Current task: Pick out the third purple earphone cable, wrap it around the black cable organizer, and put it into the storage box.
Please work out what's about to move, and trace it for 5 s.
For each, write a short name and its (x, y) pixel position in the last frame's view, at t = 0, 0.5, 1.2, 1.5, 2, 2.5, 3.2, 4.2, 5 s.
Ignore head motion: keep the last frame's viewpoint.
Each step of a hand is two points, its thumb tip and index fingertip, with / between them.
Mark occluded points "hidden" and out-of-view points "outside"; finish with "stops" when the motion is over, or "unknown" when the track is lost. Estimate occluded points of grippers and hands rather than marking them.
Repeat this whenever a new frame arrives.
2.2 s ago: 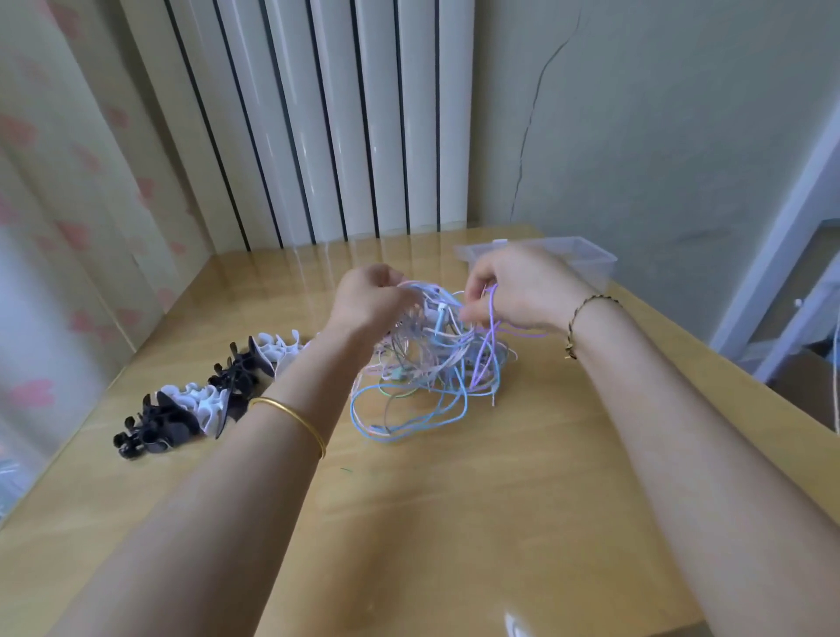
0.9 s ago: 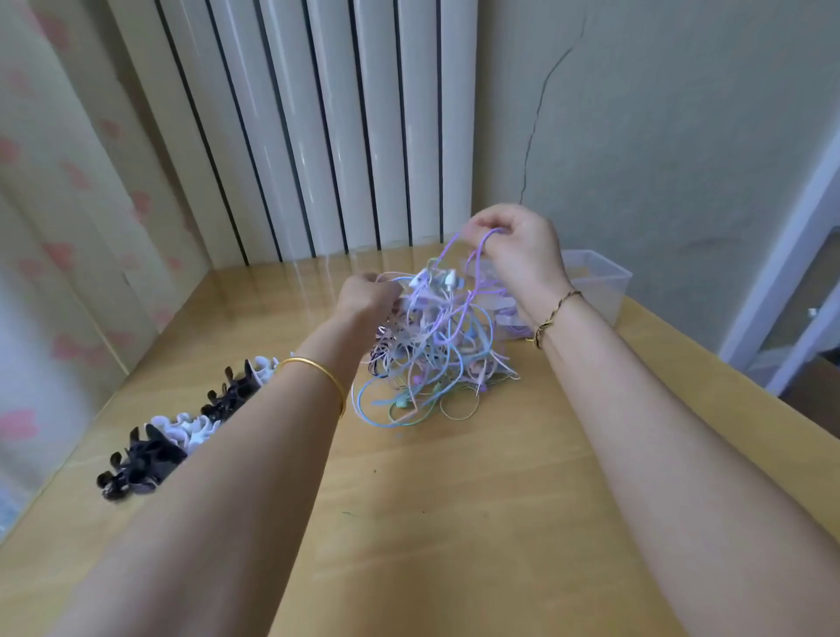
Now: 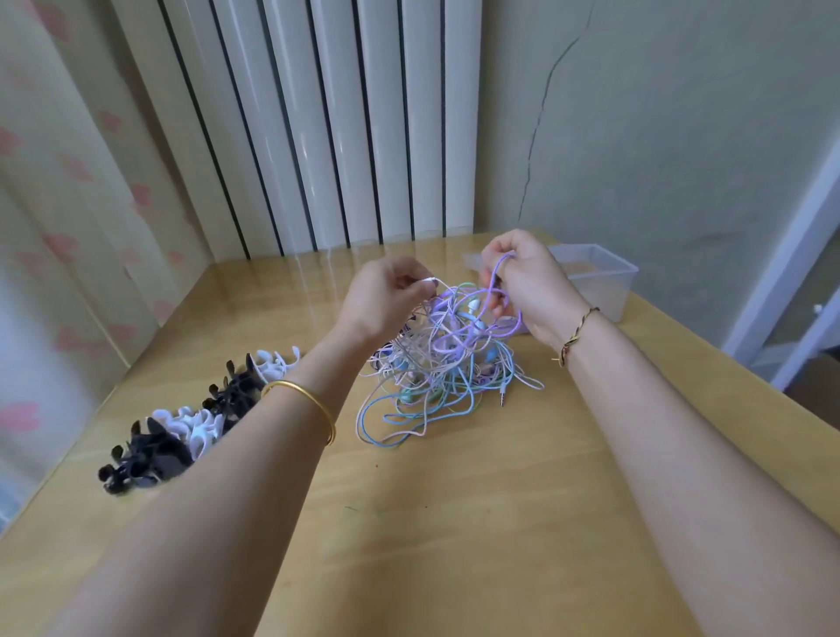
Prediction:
purple earphone cable: (478, 310) (479, 299) (473, 323) (492, 334) (487, 319) (497, 333) (567, 316) (599, 429) (532, 418)
tangled bunch of earphone cables: (440, 361) (454, 360) (449, 363) (451, 367) (450, 369) (449, 372) (470, 395) (448, 375) (451, 378)
left hand: (429, 287)/(434, 288) (433, 316)/(445, 314) (435, 299)/(443, 284) (433, 309)/(417, 297) (464, 312)/(451, 307) (457, 313)/(459, 311) (508, 320)/(524, 305) (440, 328)/(436, 332) (427, 339)/(427, 321)
right hand: (498, 265)/(490, 257) (495, 239)/(483, 234) (465, 303)/(465, 301) (482, 297)/(479, 301) (471, 273)/(472, 277) (481, 277)/(482, 286) (550, 257)/(529, 249) (617, 414)/(578, 376) (457, 291)/(457, 312)

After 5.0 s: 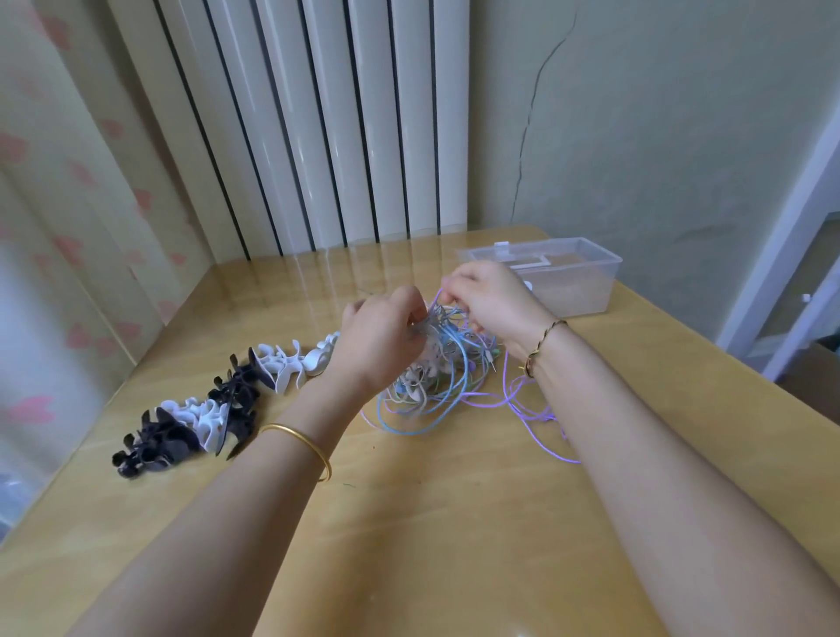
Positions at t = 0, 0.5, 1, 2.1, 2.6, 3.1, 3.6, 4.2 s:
purple earphone cable: (517, 398) (495, 346) (518, 397) (541, 407) (531, 410) (546, 400) (549, 422) (543, 370)
tangled bunch of earphone cables: (440, 361) (430, 347) (436, 349) (442, 396) stops
left hand: (419, 328)/(418, 311) (379, 329)/(392, 313) (401, 307)/(409, 298) (489, 318)/(508, 348) (480, 289)/(494, 278) (492, 325)/(528, 316) (483, 308)/(496, 299) (480, 326)/(513, 336)
right hand: (446, 282)/(445, 300) (494, 214)/(497, 225) (459, 299)/(449, 304) (498, 320)/(499, 327) (513, 374)/(510, 394) (519, 307)/(518, 326) (484, 347)/(485, 377) (520, 290)/(514, 302)

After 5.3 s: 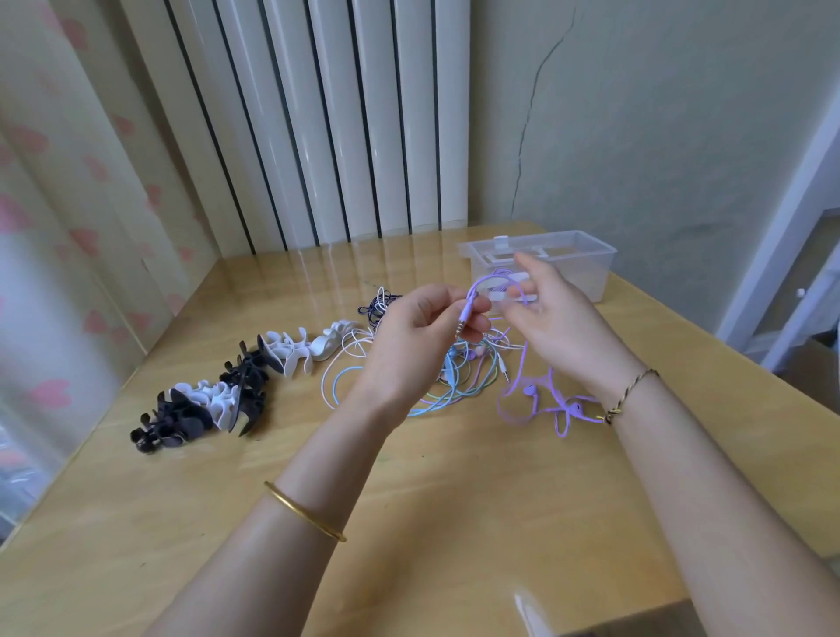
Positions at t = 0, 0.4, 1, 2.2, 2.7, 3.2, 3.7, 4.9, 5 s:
purple earphone cable: (522, 361) (517, 398) (501, 400) (384, 326) (485, 382) (399, 377) (416, 305) (389, 333) (388, 296)
left hand: (465, 302)/(489, 308) (446, 328)/(469, 339) (431, 360)/(447, 362) (379, 307)/(392, 295) (405, 319)/(413, 345) (333, 252)/(348, 260) (393, 305)/(419, 318) (376, 294)/(391, 281) (387, 305)/(404, 297)
right hand: (501, 297)/(506, 253) (457, 315)/(426, 304) (437, 336)/(412, 345) (417, 344)/(410, 364) (422, 308)/(422, 318) (405, 387)/(392, 404) (442, 296)/(430, 312) (402, 364)/(398, 392) (412, 339)/(410, 360)

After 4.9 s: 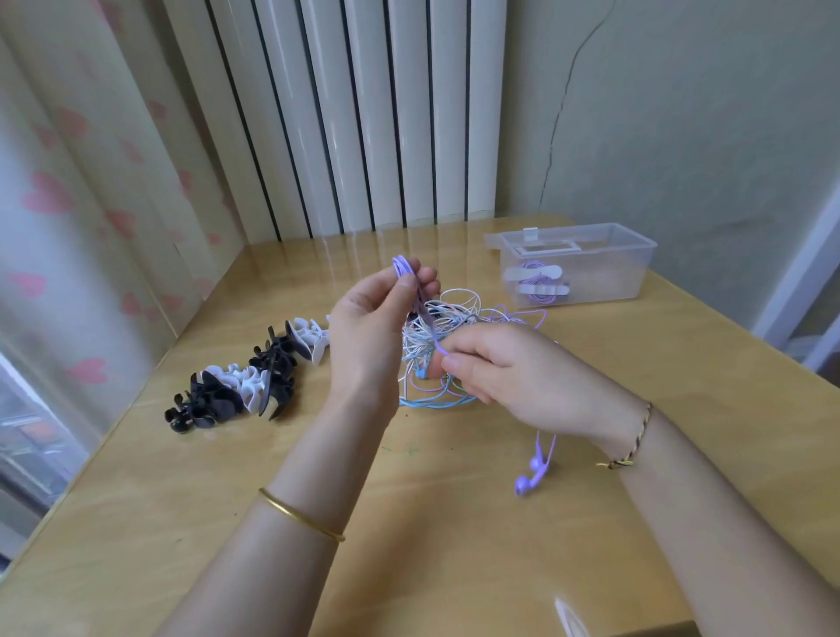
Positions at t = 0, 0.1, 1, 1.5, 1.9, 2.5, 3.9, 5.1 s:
purple earphone cable: (427, 322) (427, 284) (439, 287) (440, 302) (460, 311) (476, 303) (487, 313) (486, 320)
left hand: (413, 281)/(429, 269) (424, 293)/(442, 286) (445, 290)/(441, 307) (438, 281)/(423, 304) (440, 277)/(439, 299) (445, 282)/(441, 313) (481, 310)/(473, 334) (480, 315)/(473, 338)
right hand: (440, 353)/(435, 382) (451, 328)/(447, 349) (460, 342)/(460, 369) (506, 322)/(492, 327) (471, 333)/(443, 310) (483, 302)/(479, 298) (494, 301)/(496, 294) (493, 314)/(498, 307)

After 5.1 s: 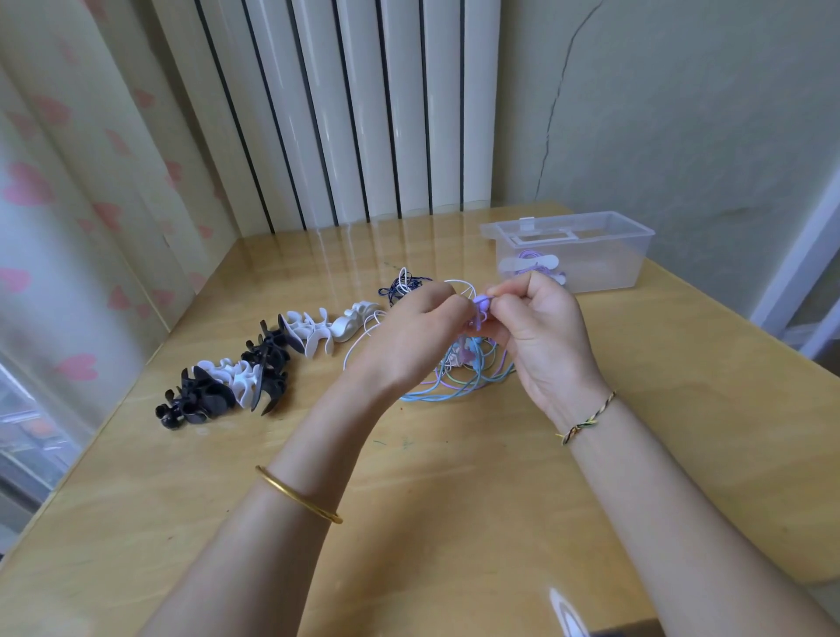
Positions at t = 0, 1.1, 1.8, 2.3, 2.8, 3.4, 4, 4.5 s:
purple earphone cable: (479, 311) (473, 335) (446, 310) (402, 275) (419, 275) (404, 315) (373, 327) (383, 330)
left hand: (473, 306)/(466, 329) (469, 298)/(458, 328) (443, 276)/(435, 320) (391, 235)/(399, 232) (417, 274)/(424, 271) (419, 345)/(426, 334) (388, 361)/(401, 348) (389, 365)/(404, 349)
right hand: (487, 305)/(492, 298) (494, 274)/(478, 287) (462, 284)/(460, 301) (423, 316)/(423, 333) (431, 300)/(433, 293) (403, 311)/(402, 306) (382, 324)/(367, 314) (394, 316)/(360, 304)

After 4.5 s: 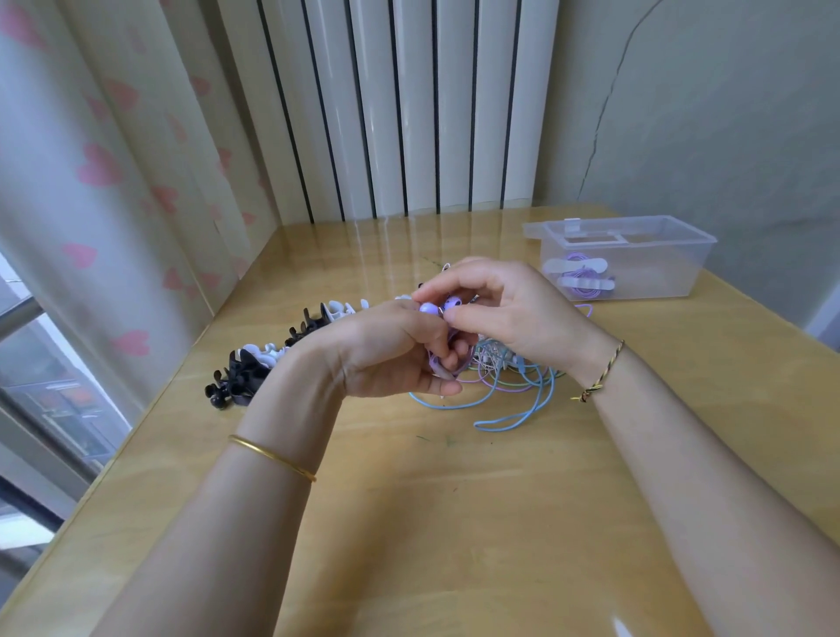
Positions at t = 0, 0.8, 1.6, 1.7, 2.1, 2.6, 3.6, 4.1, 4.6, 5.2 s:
purple earphone cable: (440, 326) (434, 335) (369, 356) (363, 356) (360, 374) (352, 364) (363, 348) (467, 304) (470, 310) (459, 315)
black cable organizer: (245, 373) (245, 373) (245, 373) (245, 373) (245, 373) (245, 373) (264, 328) (412, 317) (437, 331) (436, 329)
left hand: (444, 362)/(461, 346) (439, 360)/(452, 361) (377, 343)/(396, 355) (366, 339)/(392, 347) (335, 361)/(356, 361) (317, 350)/(340, 343) (265, 342)/(267, 327) (430, 343)/(431, 329) (440, 351)/(450, 343) (438, 348)/(460, 299)
right hand: (450, 312)/(418, 298) (432, 320)/(418, 314) (375, 343)/(369, 332) (368, 341)/(360, 330) (352, 361)/(351, 350) (348, 353)/(347, 343) (365, 332)/(367, 325) (466, 284)/(467, 277) (473, 289)/(478, 282) (461, 300)/(462, 295)

